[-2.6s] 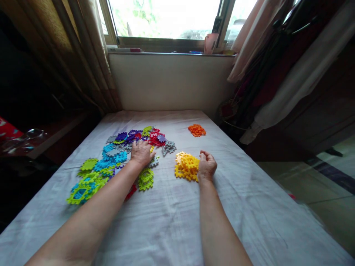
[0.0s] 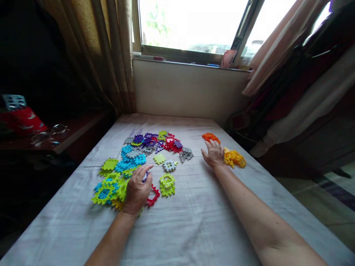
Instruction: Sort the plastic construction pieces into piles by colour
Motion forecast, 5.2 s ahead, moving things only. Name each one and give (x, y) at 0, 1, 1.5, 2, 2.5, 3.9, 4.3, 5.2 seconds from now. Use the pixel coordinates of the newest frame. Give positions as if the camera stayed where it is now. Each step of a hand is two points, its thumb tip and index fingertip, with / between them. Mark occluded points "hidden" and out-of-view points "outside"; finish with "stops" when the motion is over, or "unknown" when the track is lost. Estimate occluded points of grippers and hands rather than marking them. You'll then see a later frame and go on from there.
pile of mixed-colour construction pieces: (136, 160) (143, 168) (141, 172) (140, 177) (146, 173) (151, 173) stops
lime green square frame: hidden hidden hidden hidden hidden (174, 192) (199, 178) (203, 179)
left hand: (149, 173)/(153, 165) (109, 155)/(116, 152) (112, 158)/(116, 152) unknown
right hand: (202, 149)/(205, 142) (158, 129)/(163, 128) (147, 147)/(148, 147) (115, 151)/(118, 144) (157, 136)/(161, 133) (176, 194)/(177, 192) (204, 173)/(200, 176) (180, 185)/(176, 179)

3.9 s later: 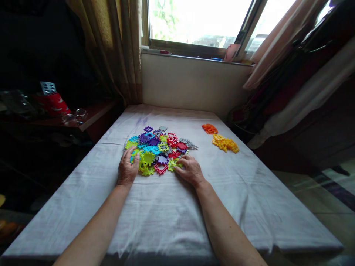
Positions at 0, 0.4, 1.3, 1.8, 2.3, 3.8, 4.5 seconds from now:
lime green square frame: (173, 164) (194, 156) (197, 156) (197, 156) hidden hidden hidden
lime green window tile: hidden (173, 169) (173, 169) (175, 162) (197, 157) hidden hidden
lime green solid square: (148, 158) (148, 158) (148, 158) (148, 158) (148, 158) (166, 155) (204, 159)
left hand: (138, 155)/(136, 148) (130, 153)/(128, 149) (139, 158)/(137, 150) (134, 157)/(133, 151) (133, 156)/(132, 150) (135, 156)/(135, 150) (134, 156)/(135, 152)
right hand: (174, 167)/(175, 166) (199, 152)/(195, 156) (178, 161)/(175, 157) (178, 165)/(177, 165) (205, 154)/(205, 153) (169, 156)/(168, 155) (200, 157)/(200, 157)

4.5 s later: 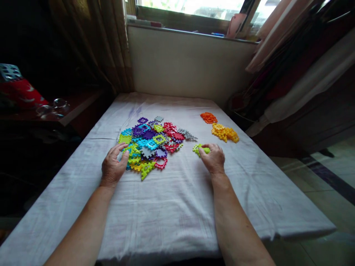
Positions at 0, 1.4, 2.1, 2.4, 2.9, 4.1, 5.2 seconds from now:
lime green triangle: (146, 169) (205, 146) hidden hidden hidden hidden hidden
lime green window tile: hidden hidden (145, 156) (154, 162) (199, 148) hidden hidden
lime green open frame: hidden hidden hidden hidden hidden (124, 156) (194, 143)
left hand: (126, 151)/(128, 146) (146, 168)/(144, 168) (139, 158)/(140, 158) (146, 159)/(147, 159) (126, 152)/(124, 149) (127, 154)/(127, 155) (148, 166)/(146, 149)
right hand: (199, 149)/(199, 148) (209, 150)/(209, 150) (184, 148)/(182, 149) (160, 159)/(159, 157) (204, 145)/(202, 145) (196, 146)/(192, 145) (198, 143)/(194, 142)

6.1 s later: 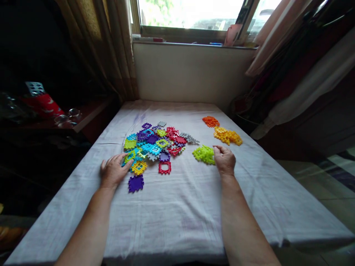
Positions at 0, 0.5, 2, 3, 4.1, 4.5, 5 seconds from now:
lime green open frame: (129, 157) (145, 162) hidden hidden hidden hidden hidden
pale lime green tile: hidden hidden hidden (171, 140) (199, 146) hidden hidden
left hand: (130, 160)/(127, 155) (145, 160)/(145, 159) (126, 151)/(128, 149) stops
right hand: (216, 148)/(212, 147) (181, 155)/(179, 151) (192, 146)/(196, 138) (171, 144)/(174, 142) (202, 144)/(205, 147) (179, 150)/(172, 142) (179, 147)/(177, 142)

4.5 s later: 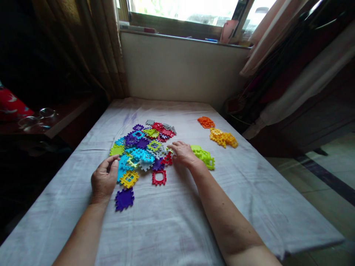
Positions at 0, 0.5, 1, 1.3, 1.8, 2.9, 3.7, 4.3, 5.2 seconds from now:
pale lime green openwork piece: (169, 151) (174, 150) (204, 150) hidden hidden hidden hidden hidden hidden
lime green square frame: (154, 146) (154, 146) (154, 146) (154, 146) (155, 146) (197, 151) hidden hidden hidden
lime green tile: (151, 133) (151, 133) (151, 133) (151, 133) (151, 133) (151, 133) (146, 134) (200, 150) hidden
left hand: (116, 160)/(118, 156) (117, 160)/(118, 156) (117, 161)/(118, 157) (117, 161)/(118, 156) (115, 160)/(117, 156) (126, 161)/(126, 154) (102, 152)/(101, 147) stops
right hand: (174, 155)/(167, 147) (174, 152)/(172, 146) (208, 148)/(208, 151) (204, 143)/(205, 147) (158, 150)/(154, 147) (192, 141)/(190, 142) (150, 134)/(151, 134) (205, 143)/(201, 145) (154, 136)/(157, 136)

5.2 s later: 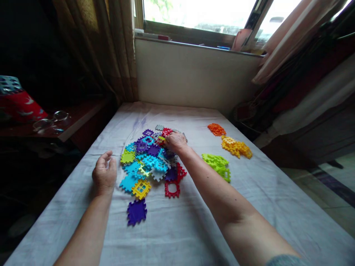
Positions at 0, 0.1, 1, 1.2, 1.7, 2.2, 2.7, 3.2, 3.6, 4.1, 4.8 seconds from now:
pale lime green window tile: (144, 171) (144, 171) (144, 171) (144, 171) (165, 156) (221, 160) (214, 159) (214, 159) hidden hidden hidden
bunch of lime, purple and grey tiles: hidden hidden hidden hidden hidden (171, 172) (171, 172) (168, 172) (199, 162) (201, 162) (191, 161)
left hand: (113, 157)/(111, 152) (113, 157)/(111, 152) (112, 158)/(112, 152) (113, 158)/(113, 152) (122, 159)/(123, 152) (157, 179)/(158, 165) (148, 175)/(146, 177) (149, 175)/(146, 172) (155, 180)/(156, 168) (159, 181)/(159, 178) (133, 165)/(135, 162)
right hand: (165, 142)/(167, 142) (169, 139)/(170, 140) (177, 169)/(175, 167) (150, 180)/(149, 169) (173, 156)/(170, 156) (227, 160)/(222, 161) (181, 172)/(178, 171) (164, 174)/(164, 173) (212, 154)/(206, 155) (216, 158)/(216, 152) (192, 164)/(187, 162)

